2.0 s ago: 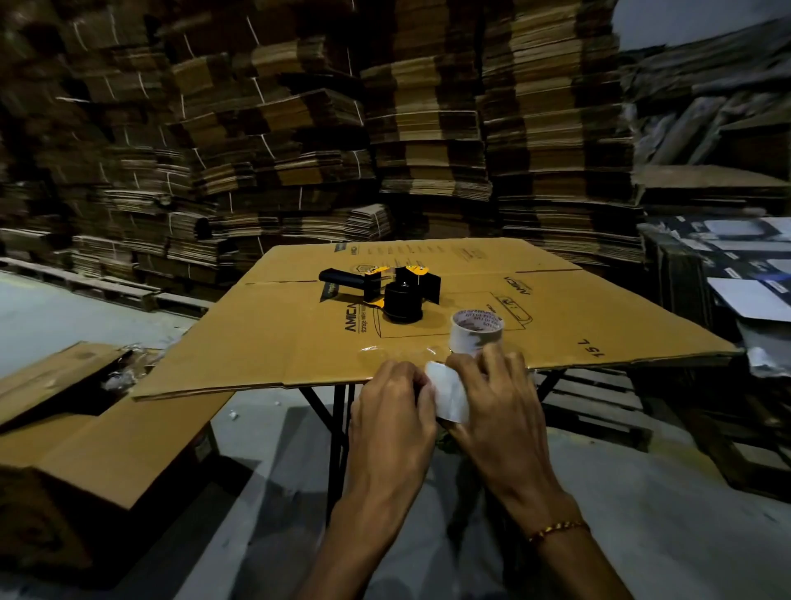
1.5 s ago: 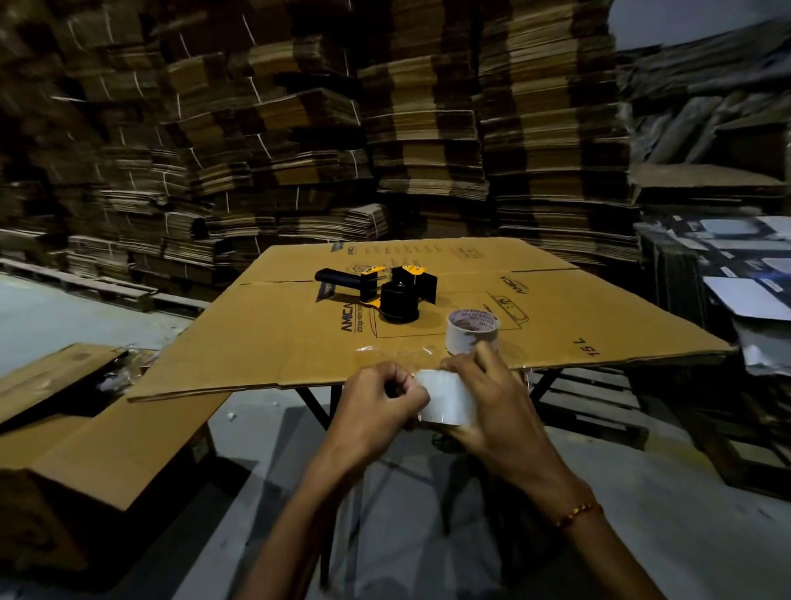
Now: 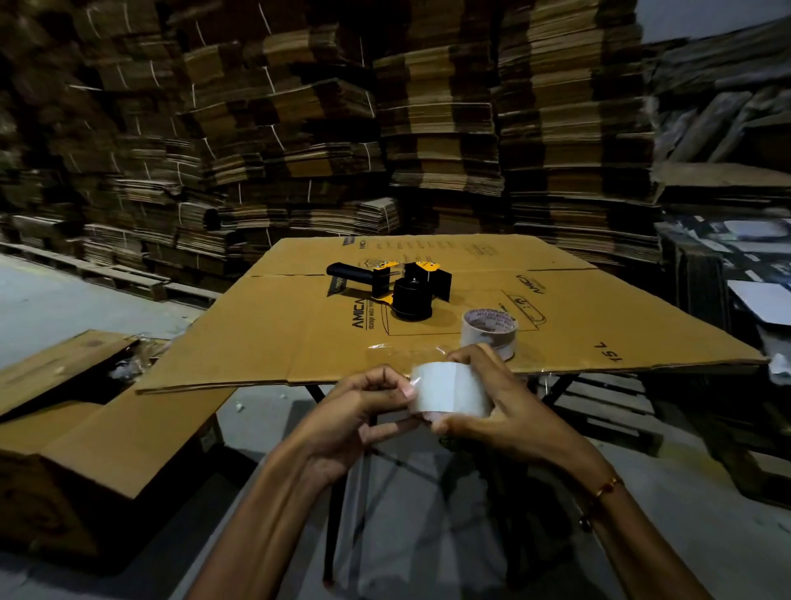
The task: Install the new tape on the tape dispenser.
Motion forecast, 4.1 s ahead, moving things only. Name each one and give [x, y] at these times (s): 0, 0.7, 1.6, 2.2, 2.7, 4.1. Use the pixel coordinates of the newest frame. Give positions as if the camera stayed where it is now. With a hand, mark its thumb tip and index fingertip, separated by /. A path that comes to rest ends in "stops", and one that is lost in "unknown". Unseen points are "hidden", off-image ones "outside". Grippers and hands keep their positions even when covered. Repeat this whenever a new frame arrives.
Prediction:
full roll of clear tape: [449, 390] [450, 310] [462, 290] [435, 312] [432, 323] [434, 326]
black and yellow tape dispenser: [398, 285] [401, 279] [403, 311] [392, 307] [398, 306] [402, 303]
left hand: [416, 398]/[408, 397] [418, 317]/[394, 287] [433, 363]/[424, 316] [433, 362]/[425, 323] [430, 368]/[415, 305] [433, 364]/[426, 314]
right hand: [429, 420]/[440, 370] [477, 306]/[470, 319] [446, 315]/[472, 300] [418, 344]/[446, 286] [422, 354]/[438, 296] [421, 345]/[430, 303]

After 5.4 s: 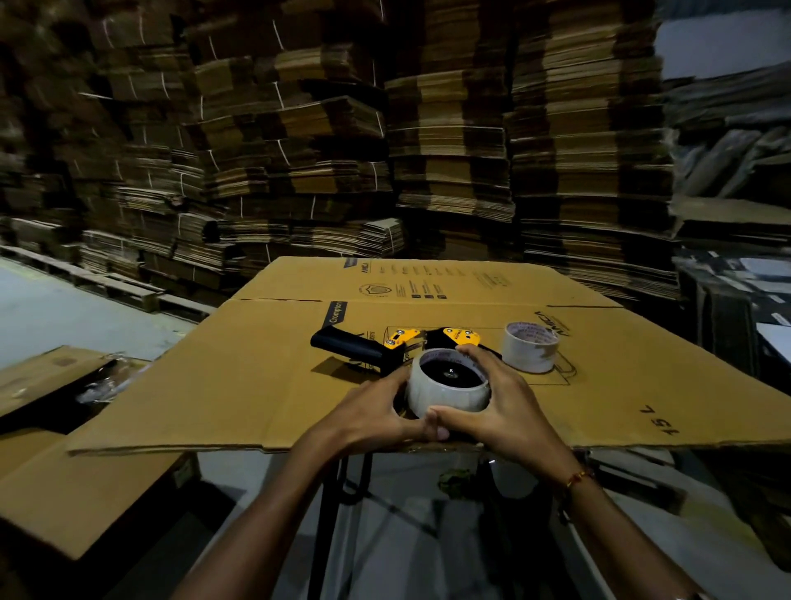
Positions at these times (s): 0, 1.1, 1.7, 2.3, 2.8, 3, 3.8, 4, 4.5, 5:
full roll of clear tape: [449, 384] [447, 387] [445, 389] [447, 392] [478, 387] [482, 387] [470, 354] stops
black and yellow tape dispenser: [408, 354] [408, 352] [410, 352] [412, 352] [428, 369] [428, 369] [462, 390] [473, 392] [439, 395] [434, 401]
left hand: [449, 429]/[438, 361] [443, 438]/[438, 368] [447, 442]/[439, 363] [444, 446]/[436, 367] [412, 373]/[402, 363] [406, 373]/[387, 354] [536, 416]/[487, 402] [484, 380]/[465, 391] [447, 327]/[434, 352] [448, 339]/[436, 362]
right hand: [429, 408]/[446, 348] [431, 414]/[444, 343] [426, 416]/[451, 342] [425, 418]/[455, 347] [459, 405]/[492, 345] [465, 409]/[483, 353] [465, 357]/[473, 327] [478, 336]/[472, 322] [433, 366]/[444, 385] [421, 367]/[439, 414]

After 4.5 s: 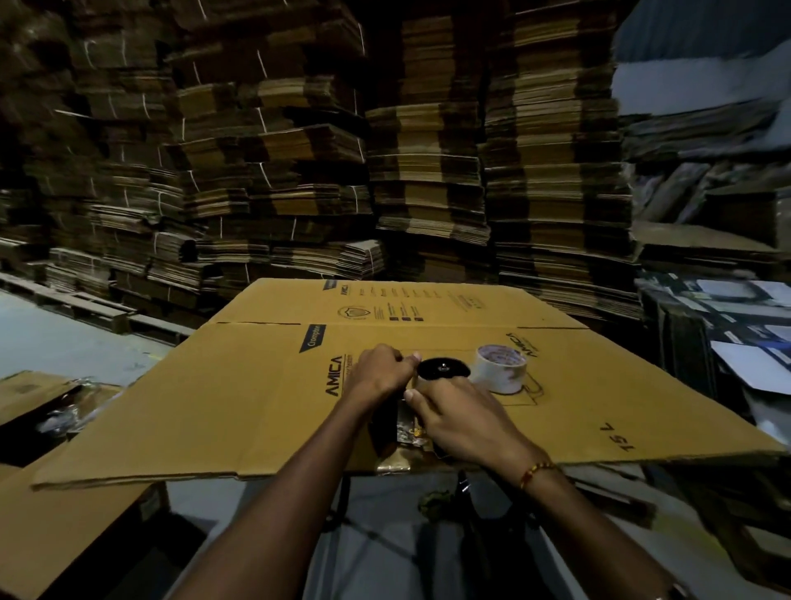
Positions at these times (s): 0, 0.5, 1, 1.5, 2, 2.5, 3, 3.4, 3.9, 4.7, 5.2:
full roll of clear tape: [441, 375] [444, 375] [417, 380] [406, 382] stops
black and yellow tape dispenser: [413, 418] [407, 424] [401, 424] [429, 427] [435, 430] [427, 423] [428, 425] stops
left hand: [420, 351]/[409, 376] [422, 363]/[410, 385] [399, 367]/[391, 344] [399, 385]/[391, 376] [404, 387]/[389, 371] [402, 385]/[386, 376] [402, 387]/[390, 374] [405, 385]/[393, 374] [408, 384]/[392, 380] [399, 385]/[395, 394] [402, 385]/[398, 398]
right hand: [406, 391]/[417, 409] [393, 392]/[411, 438] [393, 443]/[422, 449] [452, 440]/[430, 433] [436, 391]/[444, 366] [419, 400]/[438, 395] [423, 396]/[436, 392] [423, 396]/[433, 385] [418, 401]/[421, 388] [407, 402]/[433, 397] [428, 389]/[435, 388]

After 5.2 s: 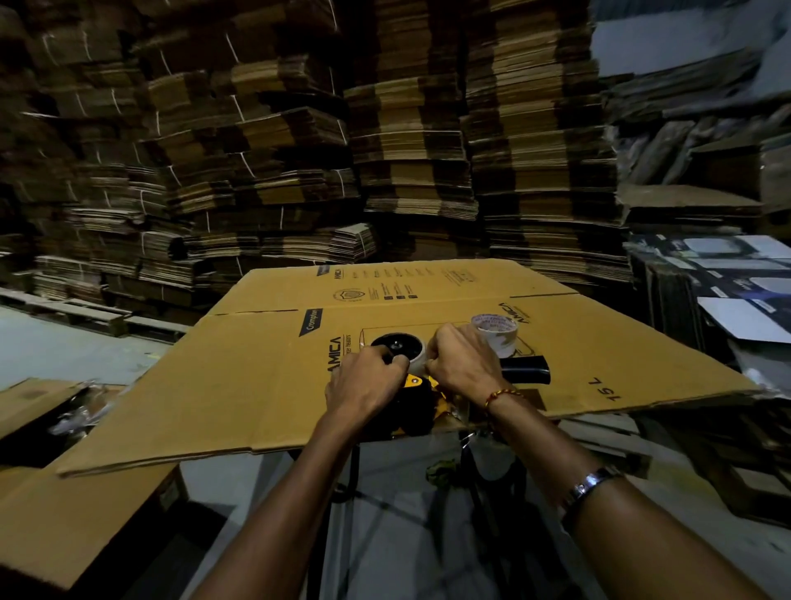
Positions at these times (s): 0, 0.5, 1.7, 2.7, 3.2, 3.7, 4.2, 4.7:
left hand: [399, 356]/[397, 368] [400, 356]/[393, 376] [406, 355]/[398, 381] [432, 386]/[402, 375] stops
right hand: [425, 358]/[431, 357] [419, 367]/[429, 376] [414, 366]/[427, 371] [429, 364]/[436, 377] [419, 372]/[430, 380] [429, 372]/[434, 378] [428, 381]/[431, 347] [438, 393]/[430, 357]

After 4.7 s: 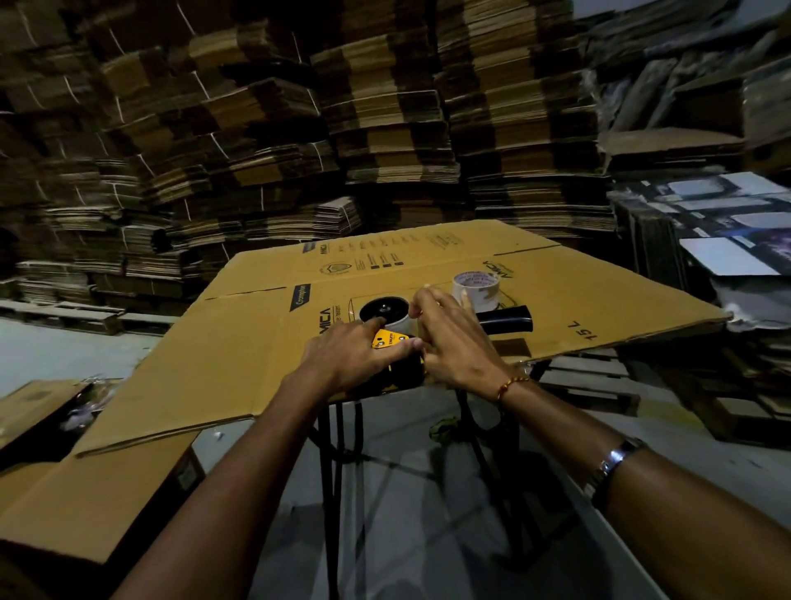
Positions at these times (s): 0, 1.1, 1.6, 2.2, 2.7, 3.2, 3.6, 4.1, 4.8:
full roll of clear tape: [387, 315] [386, 316] [388, 317] [387, 317] [380, 321] [372, 322] [371, 321] stops
black and yellow tape dispenser: [412, 353] [426, 343] [428, 344] [428, 343] [418, 343] [418, 343] [415, 341] [413, 346] [416, 339]
left hand: [417, 340]/[385, 321] [418, 339]/[387, 318] [422, 339]/[387, 320] [418, 340]/[388, 321] [373, 385]/[367, 384] [387, 427]/[385, 420] [368, 416]/[370, 423] [385, 417]/[382, 434] [370, 420]/[367, 431]
right hand: [423, 348]/[412, 314] [445, 374]/[444, 343] [452, 384]/[451, 350] [440, 405]/[440, 367] [414, 406]/[418, 366] [388, 404]/[388, 355] [363, 401]/[372, 337] [402, 386]/[398, 321] [356, 383]/[357, 387]

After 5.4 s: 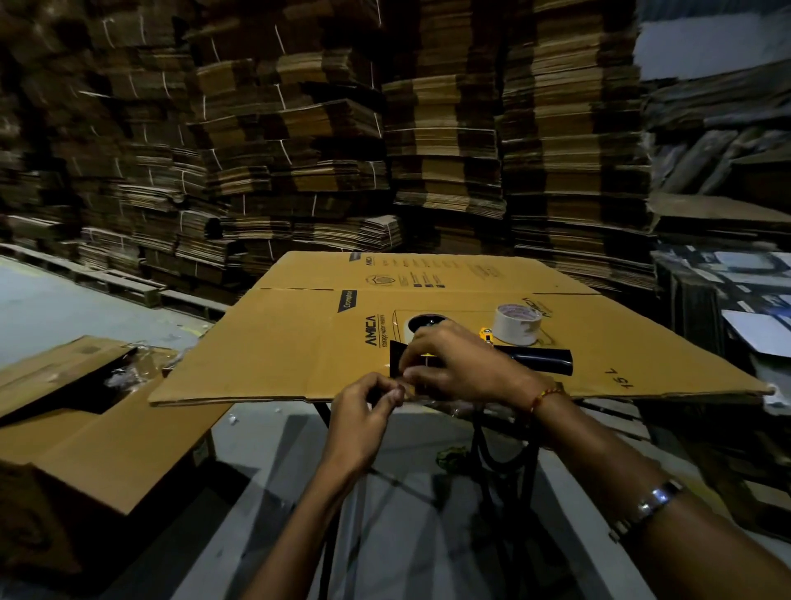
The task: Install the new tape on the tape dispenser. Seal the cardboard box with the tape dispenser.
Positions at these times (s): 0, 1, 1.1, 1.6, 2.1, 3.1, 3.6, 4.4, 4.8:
full roll of clear tape: [425, 328] [435, 333] [434, 332] [440, 324] [454, 274] [460, 238] [434, 269] [505, 295] [495, 296]
black and yellow tape dispenser: [467, 356] [452, 367] [451, 367] [443, 361] [449, 321] [452, 289] [429, 321] [482, 350] [473, 347]
left hand: [398, 390]/[403, 395] [391, 363]/[391, 370] [391, 363]/[391, 369] [387, 345]/[391, 348] [397, 279]/[399, 276] [406, 255]/[409, 239] [391, 273]/[390, 275] [434, 302]/[438, 296] [429, 297]/[433, 298]
right hand: [404, 370]/[402, 371] [474, 338]/[463, 330] [474, 338]/[462, 328] [465, 349]/[457, 351] [486, 325]/[472, 312] [445, 250]/[478, 287] [452, 259]/[438, 305] [467, 299]/[486, 373] [473, 300]/[462, 370]

